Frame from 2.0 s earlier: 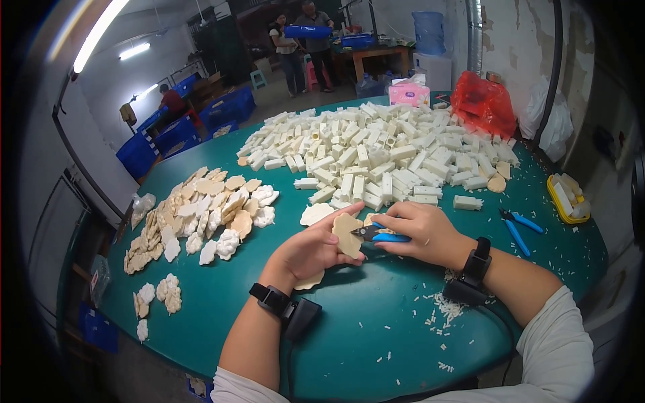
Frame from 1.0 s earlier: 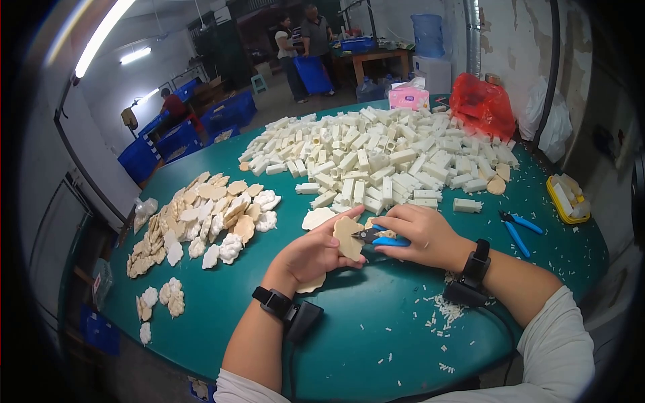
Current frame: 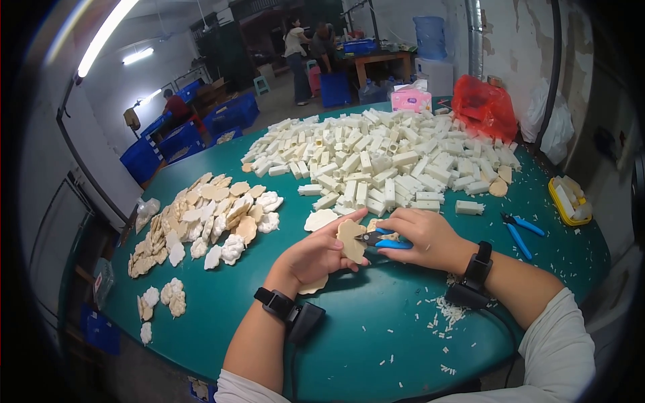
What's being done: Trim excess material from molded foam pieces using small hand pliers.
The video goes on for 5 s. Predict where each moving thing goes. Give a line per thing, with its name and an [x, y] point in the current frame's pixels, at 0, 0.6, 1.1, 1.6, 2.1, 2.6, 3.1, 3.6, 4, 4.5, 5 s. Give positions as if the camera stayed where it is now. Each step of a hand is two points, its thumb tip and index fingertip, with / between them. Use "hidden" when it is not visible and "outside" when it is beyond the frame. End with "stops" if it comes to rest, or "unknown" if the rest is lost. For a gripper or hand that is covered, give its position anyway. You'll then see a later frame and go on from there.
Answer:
blue-handled cutting pliers: [381, 239] [381, 239] [381, 239] [381, 239] [382, 233] [392, 242] [391, 249] [392, 239] [394, 237] [393, 236] [393, 250]
beige scalloped foam piece: [352, 242] [352, 241] [351, 240] [352, 240] [350, 237] [346, 239] [337, 241] [311, 222] [311, 220] [327, 224] [333, 225]
beige scalloped foam piece: [379, 230] [379, 230] [379, 230] [379, 230] [379, 230] [379, 230] [379, 230] [379, 230] [377, 236] [377, 235] [380, 255]
left hand: [342, 246]/[364, 213] [342, 245]/[364, 213] [341, 243]/[364, 213] [341, 243]/[365, 214] [340, 240]/[363, 212] [352, 232]/[361, 218] [339, 237]/[357, 215] [306, 213]/[317, 200] [305, 205]/[319, 199] [322, 208]/[332, 201] [339, 218]/[339, 201]
right hand: [389, 253]/[381, 226] [387, 253]/[383, 226] [389, 252]/[382, 225] [387, 252]/[381, 224] [389, 249]/[383, 225] [401, 253]/[387, 232] [394, 262]/[372, 241] [396, 252]/[384, 231] [386, 254]/[390, 229] [386, 251]/[387, 227] [384, 272]/[384, 241]

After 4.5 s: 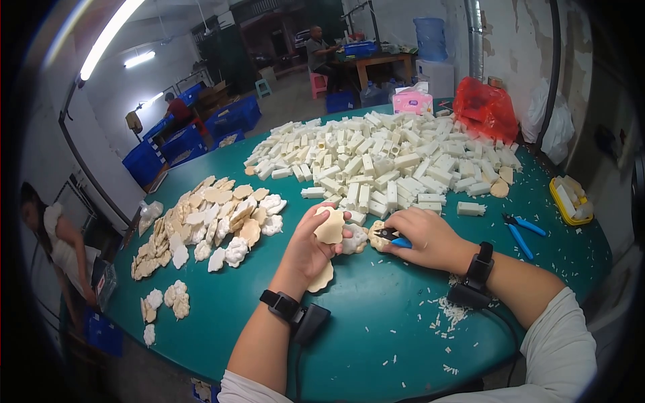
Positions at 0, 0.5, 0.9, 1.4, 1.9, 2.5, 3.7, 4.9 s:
blue-handled cutting pliers: [395, 238] [395, 252] [395, 249] [407, 233] [408, 229] [405, 235] [385, 232] [377, 232]
beige scalloped foam piece: [330, 226] [335, 227] [336, 229] [355, 249] [346, 242] [360, 247] [337, 255] hidden
beige scalloped foam piece: [379, 237] [382, 257] [379, 248] [385, 244] [381, 236] [383, 242] [352, 238] [357, 230]
left hand: [325, 211]/[334, 204] [342, 220]/[342, 203] [346, 223]/[343, 204] [377, 249]/[376, 231] [367, 241]/[366, 227] [377, 249]/[375, 231] [349, 240]/[349, 222] [343, 240]/[344, 228]
right hand: [388, 253]/[389, 229] [386, 273]/[387, 243] [391, 265]/[385, 246] [400, 243]/[392, 223] [392, 240]/[393, 216] [391, 243]/[392, 226] [383, 242]/[382, 221] [372, 246]/[368, 222]

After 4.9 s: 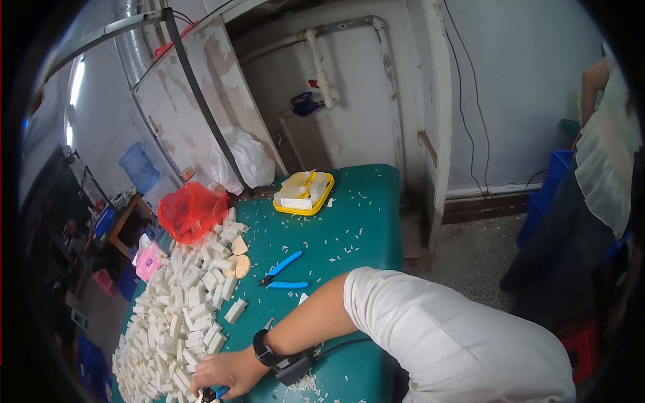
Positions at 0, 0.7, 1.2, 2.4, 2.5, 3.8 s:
blue-handled cutting pliers: [214, 393] [207, 380] [213, 378] [221, 380] stops
beige scalloped foam piece: [210, 400] [201, 400] outside outside stops
left hand: outside outside outside outside/[211, 398] stops
right hand: [225, 401]/[201, 395] [216, 389]/[201, 376] [223, 386]/[209, 373] [229, 390]/[213, 378] [229, 390]/[213, 378] [230, 380]/[213, 372]

